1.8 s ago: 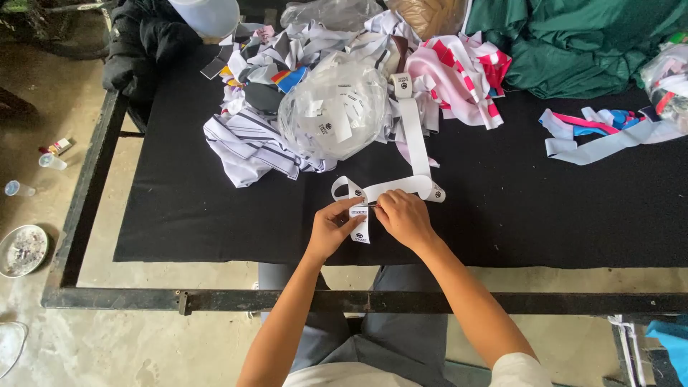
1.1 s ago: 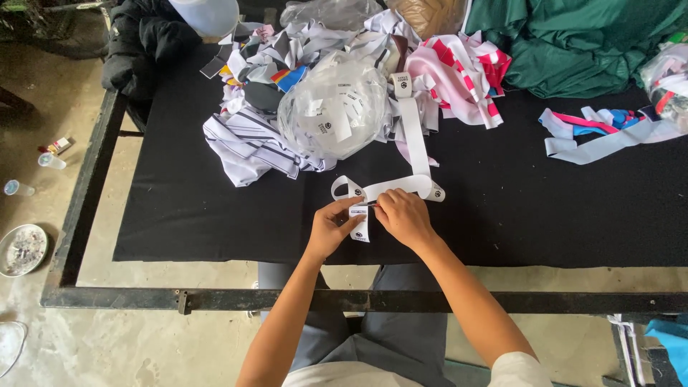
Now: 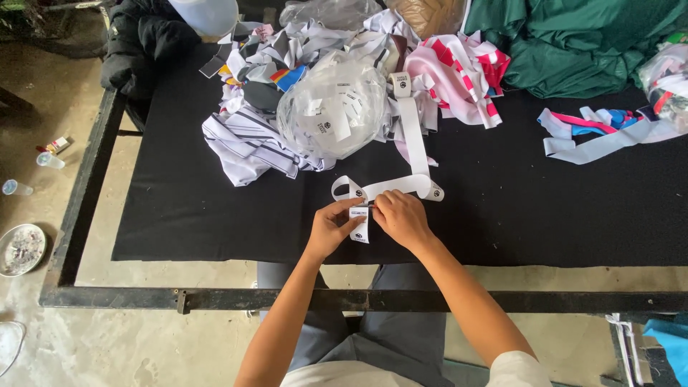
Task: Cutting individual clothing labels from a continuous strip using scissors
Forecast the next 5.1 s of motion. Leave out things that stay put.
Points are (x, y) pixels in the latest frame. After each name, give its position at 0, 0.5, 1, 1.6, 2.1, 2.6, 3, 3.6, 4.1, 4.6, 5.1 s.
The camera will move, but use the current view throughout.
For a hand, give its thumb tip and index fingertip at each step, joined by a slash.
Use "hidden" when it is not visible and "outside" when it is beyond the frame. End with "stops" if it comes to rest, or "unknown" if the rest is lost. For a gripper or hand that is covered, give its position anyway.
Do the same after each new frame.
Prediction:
small metal thread snips: (370, 204) (370, 206) (379, 196) (370, 139) (377, 129) (395, 191) (382, 206) (385, 207) (381, 206) (369, 195) (361, 197)
long white printed label strip: (400, 185) (400, 185) (401, 184) (380, 189) (372, 187) (399, 183) (393, 183) (391, 180) stops
single white clothing label: (359, 225) (359, 225) (361, 220) (349, 158) (333, 128) hidden hidden hidden hidden hidden hidden
left hand: (364, 220)/(362, 202) (363, 221)/(362, 203) (365, 222)/(358, 195) (353, 205)/(347, 188) (352, 201)/(350, 187) (349, 211)/(364, 188) (340, 198)/(330, 177) (363, 218)/(364, 211) (356, 207)/(354, 201) (348, 203)/(351, 207) (344, 200)/(352, 206)
right hand: (374, 207)/(381, 211) (372, 208)/(381, 211) (367, 206)/(370, 203) (359, 143)/(371, 152) (357, 124)/(365, 122) (374, 189)/(373, 188) (370, 204)/(369, 207) (369, 206)/(368, 208) (362, 208)/(364, 207) (364, 205)/(367, 197) (372, 200)/(363, 202)

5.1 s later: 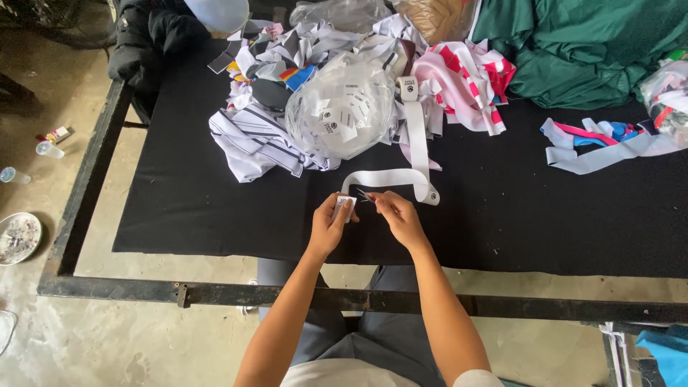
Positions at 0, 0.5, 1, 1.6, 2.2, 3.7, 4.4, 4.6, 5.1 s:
small metal thread snips: (367, 197) (364, 203) (363, 203) (362, 202) (362, 202) (396, 198) (457, 185) (459, 185) (512, 215)
long white printed label strip: (398, 176) (398, 177) (399, 177) (399, 178) (399, 177) (396, 178) (397, 195) (396, 199) (390, 208)
left hand: (351, 199)/(358, 205) (351, 202)/(357, 205) (352, 202)/(357, 209) (352, 202)/(355, 211) (352, 203)/(356, 213) (350, 199)/(357, 198) (367, 213)/(360, 214) (365, 213)/(359, 212) (316, 189)/(326, 204)
right hand: (377, 200)/(368, 201) (369, 203)/(363, 209) (368, 204)/(361, 206) (370, 203)/(364, 202) (369, 203)/(362, 203) (384, 196)/(374, 196) (437, 184)/(439, 188) (435, 188)/(441, 191) (491, 204)/(491, 207)

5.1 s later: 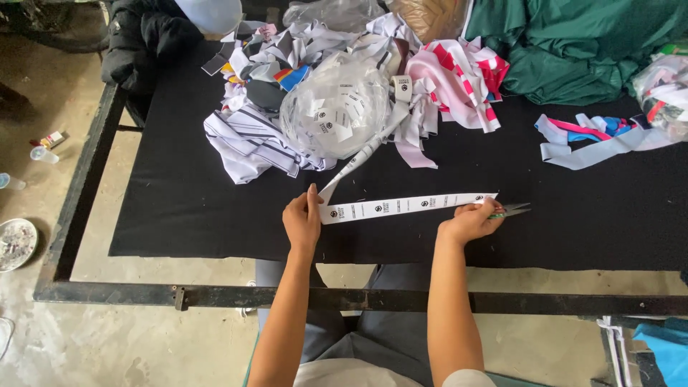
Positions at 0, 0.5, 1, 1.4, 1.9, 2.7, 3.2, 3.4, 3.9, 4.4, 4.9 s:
small metal thread snips: (507, 211) (437, 191) (389, 195) (398, 184) (411, 202) (474, 232) (397, 189) (448, 166) (501, 179) (471, 184) (491, 197)
long white printed label strip: (387, 206) (375, 206) (375, 181) (380, 188) (399, 192) (426, 217) (369, 196) (390, 193) (402, 179) (393, 189) (386, 183)
left hand: (313, 189)/(323, 204) (329, 199)/(325, 186) (359, 215)/(368, 217) (379, 235)/(372, 223) (365, 216)/(357, 198) (351, 218)/(356, 202) (359, 211)/(357, 213) (350, 205)/(354, 217) (311, 193)/(308, 186) (303, 187)/(300, 177) (277, 197)/(279, 190)
right hand: (487, 201)/(487, 203) (418, 185)/(425, 179) (375, 194)/(372, 182) (390, 186)/(384, 176) (400, 190)/(403, 179) (436, 206)/(442, 188) (382, 186)/(380, 174) (423, 161)/(425, 165) (475, 168)/(493, 157) (459, 174)/(484, 159) (482, 186)/(494, 170)

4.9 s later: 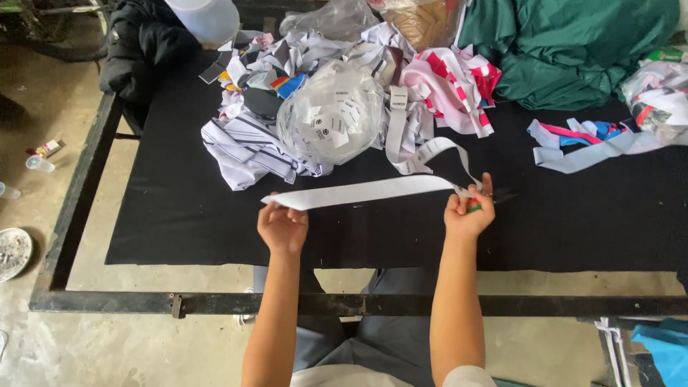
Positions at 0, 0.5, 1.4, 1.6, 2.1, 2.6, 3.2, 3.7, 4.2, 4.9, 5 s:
small metal thread snips: (486, 201) (459, 165) (391, 134) (391, 132) (409, 172) (390, 227) (411, 227) (534, 180) (476, 164) (374, 217) (377, 218)
long white printed label strip: (382, 189) (389, 198) (385, 189) (386, 188) (382, 185) (403, 192) (390, 202) (409, 223) (409, 193) (396, 184) (395, 183)
left hand: (274, 204)/(276, 197) (271, 204)/(275, 208) (274, 198)/(276, 204) (274, 197)/(277, 203) (312, 190)/(320, 196) (355, 264)/(356, 263) (355, 311)/(356, 308) (219, 326)/(223, 328) (286, 208)/(285, 201) (360, 211)/(333, 174) (363, 220)/(341, 178)
right hand: (476, 190)/(488, 175) (465, 158)/(467, 146) (396, 136)/(386, 123) (396, 134)/(390, 129) (411, 162)/(396, 172) (368, 230)/(357, 213) (387, 236)/(371, 214) (527, 162)/(523, 141) (479, 175)/(485, 147) (356, 215)/(357, 190) (356, 215)/(353, 194)

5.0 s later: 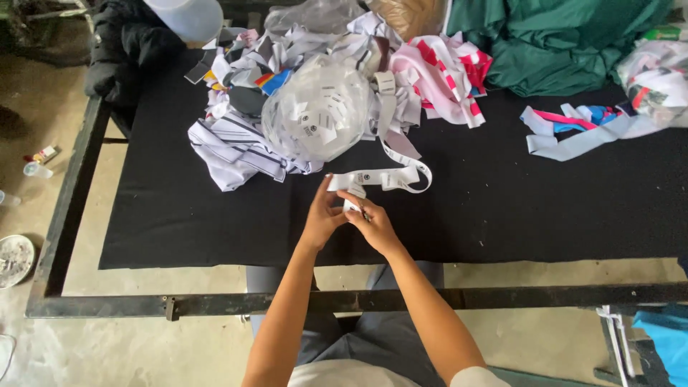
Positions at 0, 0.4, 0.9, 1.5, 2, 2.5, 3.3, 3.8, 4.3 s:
small metal thread snips: (364, 214) (438, 193) (486, 204) (368, 212) (373, 214) (369, 217) (419, 198) (404, 209) (388, 214)
long white printed label strip: (382, 177) (376, 184) (391, 187) (384, 192) (378, 186) (371, 191) (382, 184) (387, 188) (382, 183)
left hand: (352, 216)/(328, 175) (327, 197)/(316, 176) (285, 188)/(275, 176) (331, 198)/(322, 176) (343, 203)/(336, 183) (310, 187)/(302, 176) (329, 203)/(332, 199) (315, 193)/(315, 188) (348, 209)/(343, 181)
right hand: (343, 211)/(339, 190) (418, 188)/(418, 169) (473, 191)/(486, 175) (358, 210)/(357, 188) (354, 214)/(355, 204) (349, 221)/(355, 221) (399, 195)/(402, 181) (385, 197)/(384, 200) (372, 212)/(371, 215)

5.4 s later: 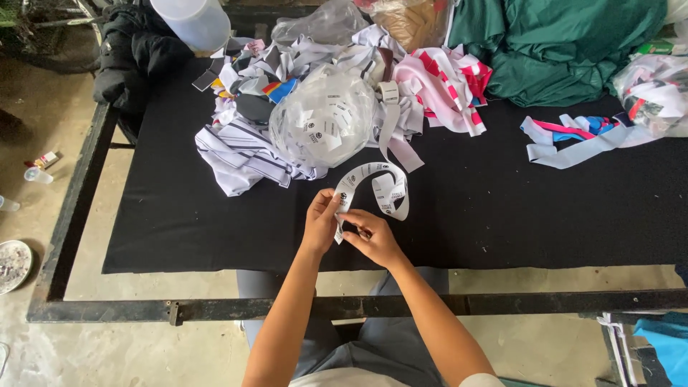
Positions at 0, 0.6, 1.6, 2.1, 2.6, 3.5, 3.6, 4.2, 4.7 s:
small metal thread snips: (362, 232) (376, 225) (412, 213) (393, 216) (453, 203) (415, 203) (416, 201) (428, 200) (416, 203)
long white printed label strip: (371, 170) (372, 167) (370, 200) (366, 202) (372, 206) (374, 199) (372, 199) (376, 204) (373, 206)
left hand: (340, 195)/(340, 196) (334, 197)/(319, 184) (312, 198)/(306, 180) (367, 221)/(360, 217) (306, 189)/(315, 207) (362, 218)/(359, 209) (358, 212)/(355, 205) (365, 222)/(361, 220) (366, 223)/(363, 208)
right hand: (343, 232)/(337, 216) (351, 224)/(351, 214) (390, 214)/(386, 207) (373, 221)/(373, 219) (418, 199)/(425, 188) (381, 213)/(388, 191) (383, 211)/(389, 188) (396, 200)/(404, 187) (386, 203)/(396, 191)

